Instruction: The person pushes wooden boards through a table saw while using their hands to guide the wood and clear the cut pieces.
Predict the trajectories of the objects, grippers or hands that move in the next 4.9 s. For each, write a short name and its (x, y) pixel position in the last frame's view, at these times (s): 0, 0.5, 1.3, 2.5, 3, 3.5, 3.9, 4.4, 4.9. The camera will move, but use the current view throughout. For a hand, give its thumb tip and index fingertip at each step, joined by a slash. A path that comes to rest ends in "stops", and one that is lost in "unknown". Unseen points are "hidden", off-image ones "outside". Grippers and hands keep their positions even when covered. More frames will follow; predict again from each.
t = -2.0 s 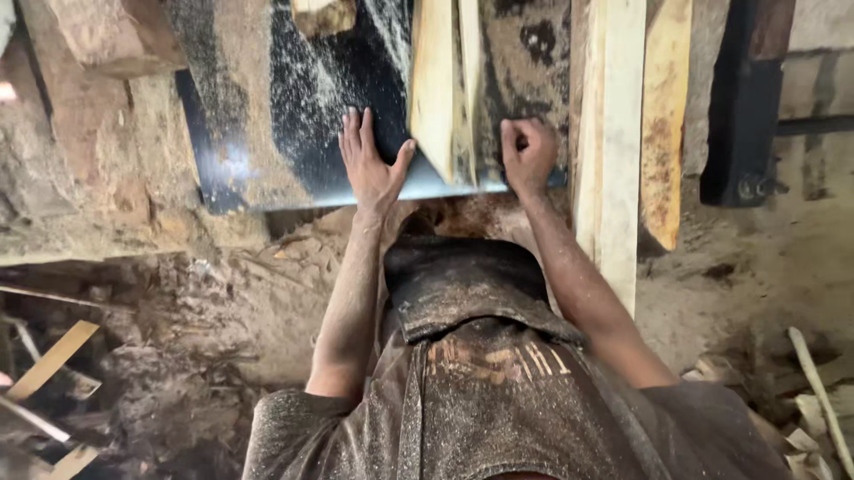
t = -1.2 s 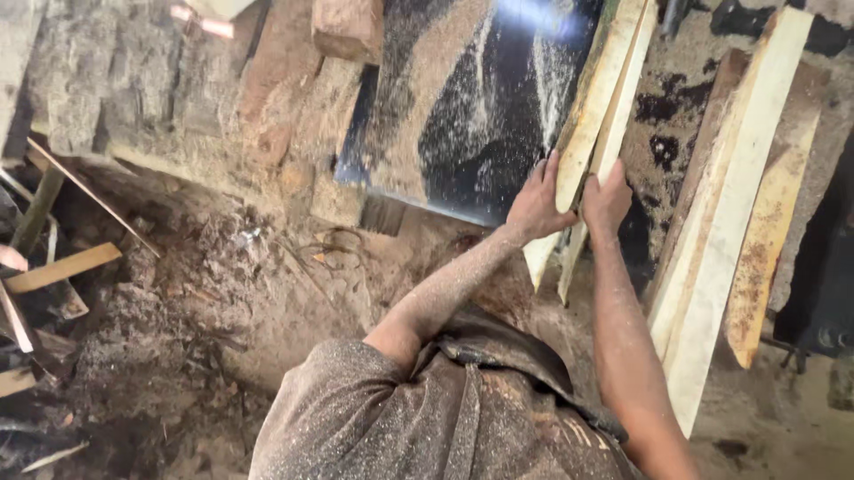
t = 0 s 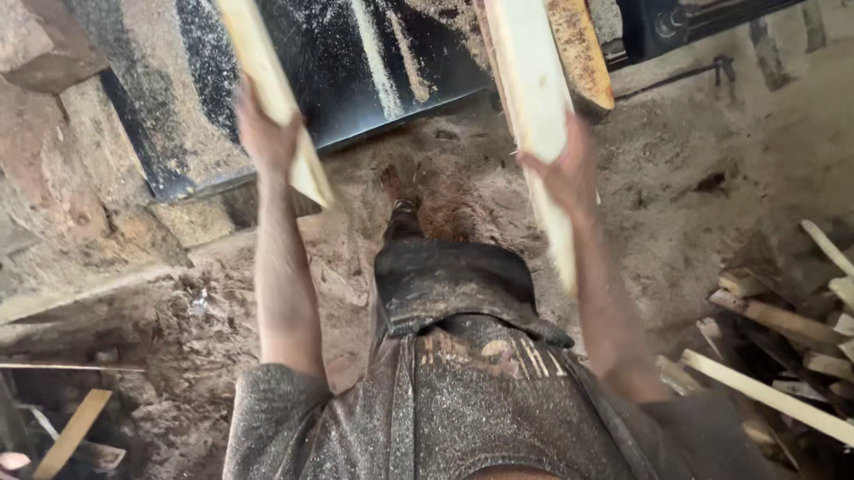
pointed pale board with bark edge: (270, 87) (209, 109) (209, 109) hidden hidden (449, 59) (452, 84) (437, 173) (422, 205)
long pale wooden slat: (540, 113) (582, 29) (651, 95) stops
pale board with dark knot: hidden hidden outside (294, 75) (289, 36) (289, 36) hidden hidden hidden
short pale wooden slat: hidden hidden outside (491, 102) (627, 42) (628, 58) stops
pale slat with gray-marked end: hidden hidden hidden hidden hidden hidden hidden (449, 152) (465, 215)
left hand: (297, 114)/(240, 81) (349, 139)/(306, 112) (359, 48)/(286, 7) (329, 113)/(274, 104) (385, 138)/(360, 123) (408, 142)/(379, 123) (404, 137)/(377, 121) (450, 230)/(424, 205) (463, 259)/(419, 232)
right hand: (516, 158)/(552, 111) (561, 97)/(604, 61) (349, 38)/(352, 41) (524, 214)/(558, 167) (574, 98)/(620, 47) (406, 6)/outside (422, 37)/(446, 23) (423, 177)/(455, 143) (469, 223)/(467, 202)

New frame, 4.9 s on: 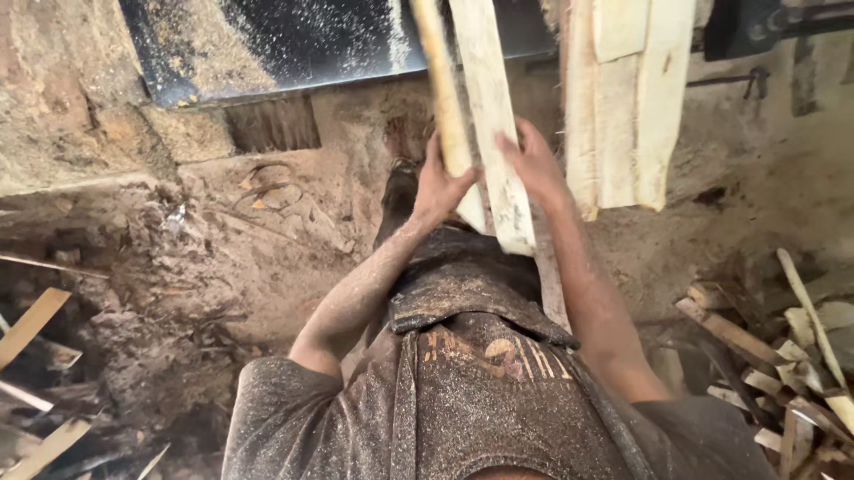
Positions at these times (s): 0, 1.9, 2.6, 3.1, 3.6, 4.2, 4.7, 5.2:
pointed pale board with bark edge: (444, 100) hidden hidden hidden hidden hidden outside outside
pale board with dark knot: hidden outside (435, 65) (413, 20) outside hidden hidden hidden
pale slat with gray-marked end: (491, 120) (777, 71) stops
short pale plank with gray smudge: hidden hidden (492, 66) (609, 27) hidden hidden (741, 8) (741, 8)
left hand: (476, 170)/(434, 131) (451, 17)/outside (458, 157)/(446, 138) (472, 155)/(465, 141) (547, 116)/(551, 69) (495, 72)/(486, 57) (544, 100)/(525, 68) (522, 89)/(516, 74)
right hand: (495, 127)/(495, 110) outside (504, 146)/(547, 109) (605, 35)/outside (618, 93)/(612, 55) (826, 25)/(829, 11) outside outside

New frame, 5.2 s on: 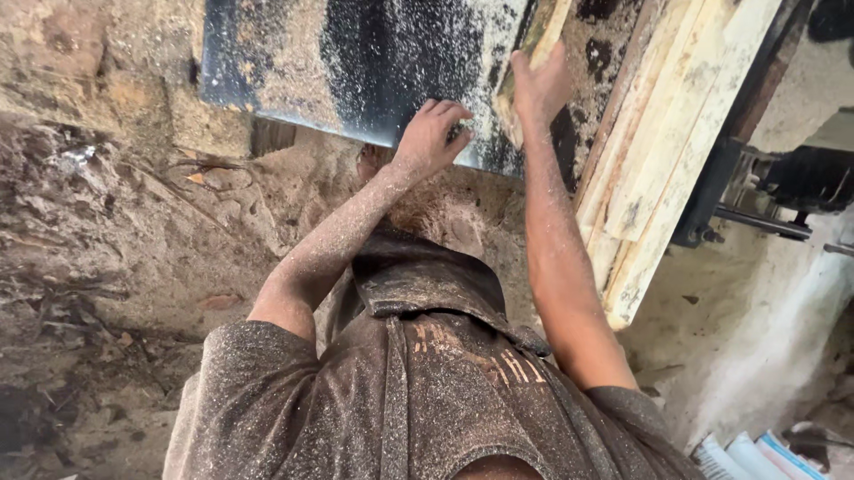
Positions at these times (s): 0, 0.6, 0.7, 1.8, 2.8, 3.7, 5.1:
pointed pale board with bark edge: (534, 53) (494, 131) (489, 138) (305, 55) hidden hidden hidden
thin yellowish stained slat: hidden hidden hidden (640, 189) (719, 132) stops
thick reddish-brown wood block: hidden hidden hidden hidden outside outside (481, 44)
left hand: (469, 136)/(468, 120) (467, 198)/(454, 179) (456, 209)/(440, 195) (269, 50)/(215, 13) outside outside (521, 171)/(550, 143)
right hand: (519, 57)/(537, 53) (466, 164)/(501, 149) (455, 186)/(485, 169) (598, 242)/(655, 228) (571, 115)/(581, 95) outside (559, 194)/(587, 175)

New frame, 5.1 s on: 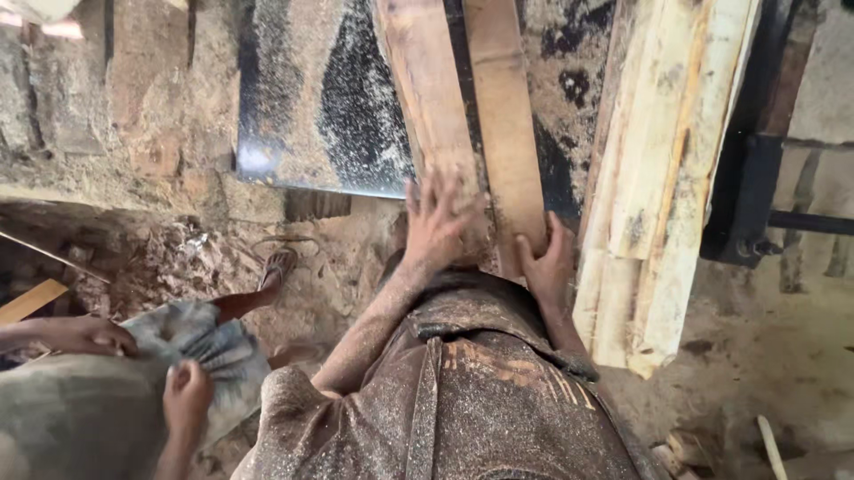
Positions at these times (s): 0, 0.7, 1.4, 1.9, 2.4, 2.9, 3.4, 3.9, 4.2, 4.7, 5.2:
thick reddish-brown wood block: (430, 107) outside outside hidden hidden hidden hidden hidden hidden (511, 26) outside
reddish-brown plank: (507, 133) (597, 182) (745, 248) stops
thick yellow wood slab: hidden hidden hidden (520, 11) outside (484, 85) outside outside stops
yellow plank with dark stains: hidden hidden hidden hidden hidden (552, 132) (632, 120) (781, 119) (761, 140) stops
left hand: (469, 217)/(481, 185) (391, 96)/(363, 66) (448, 121)/(415, 88) outside outside (523, 211)/(511, 163) (489, 28)/(488, 15) (574, 41)/(586, 20) (479, 141)/(479, 124) (537, 52)/(485, 12) (564, 26)/outside
right hand: (517, 233)/(551, 209) (572, 281)/(609, 236) (640, 145)/(660, 131) unknown

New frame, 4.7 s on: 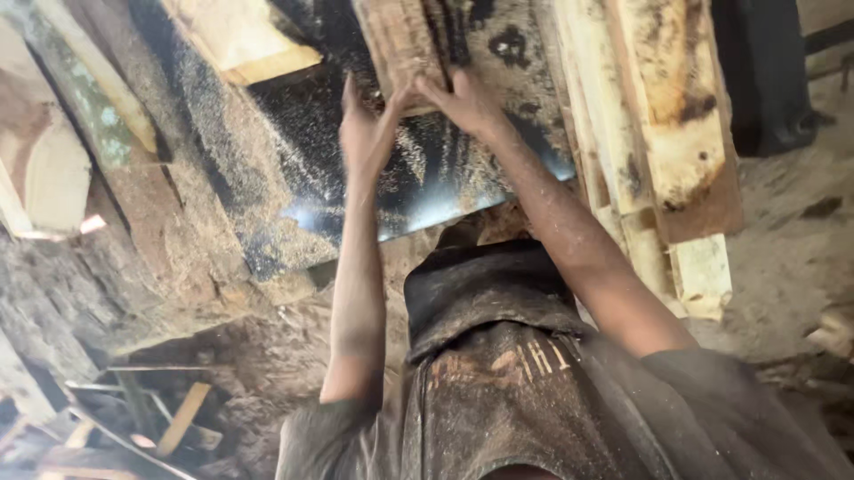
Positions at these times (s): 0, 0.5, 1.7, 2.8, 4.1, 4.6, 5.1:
thick reddish-brown wood block: (403, 47) (368, 27) (347, 166) hidden hidden hidden hidden
thick yellow wood slab: (240, 37) (240, 37) hidden hidden (421, 25) (414, 116) (345, 11)
tan-brown plank: hidden hidden (467, 149) (721, 118) (778, 141) stops
pale plank with brown patch: hidden hidden hidden hidden hidden (494, 117) (493, 99)
left hand: (401, 94)/(345, 76) (428, 46)/(346, 29) (431, 212)/(367, 182) (405, 147)/(372, 127) (490, 52)/(397, 11) (496, 189)/(479, 150) outside
right hand: (425, 86)/(430, 77) (395, 91)/(426, 74) (519, 240)/(540, 207) (679, 141)/(747, 56) (460, 102)/(477, 85) (541, 175)/(546, 155) (527, 190)/(560, 128)

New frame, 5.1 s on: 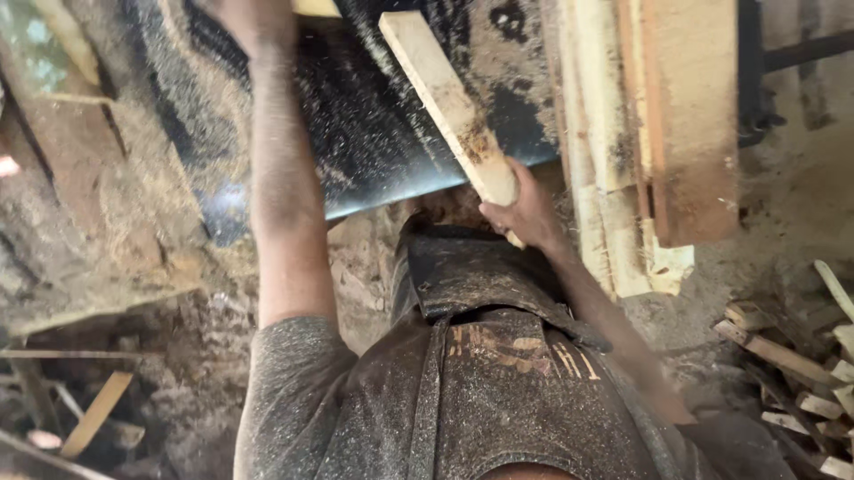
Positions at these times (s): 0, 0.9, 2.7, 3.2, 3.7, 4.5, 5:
thick reddish-brown wood block: hidden (409, 27) hidden outside hidden hidden hidden
thick yellow wood slab: (310, 8) hidden hidden hidden hidden outside (397, 9)
pale plank with brown patch: (451, 120) (671, 43) (671, 43) hidden hidden hidden hidden
tan-brown plank: hidden hidden (418, 93) (596, 107) (654, 71) (732, 189) (732, 189)
left hand: outside (355, 67)/(331, 57) unknown
right hand: (477, 211)/(511, 155) (485, 68)/(502, 32) (446, 225)/(473, 152) (552, 198)/(614, 115) (592, 113)/(661, 38) outside (420, 92)/(432, 77)

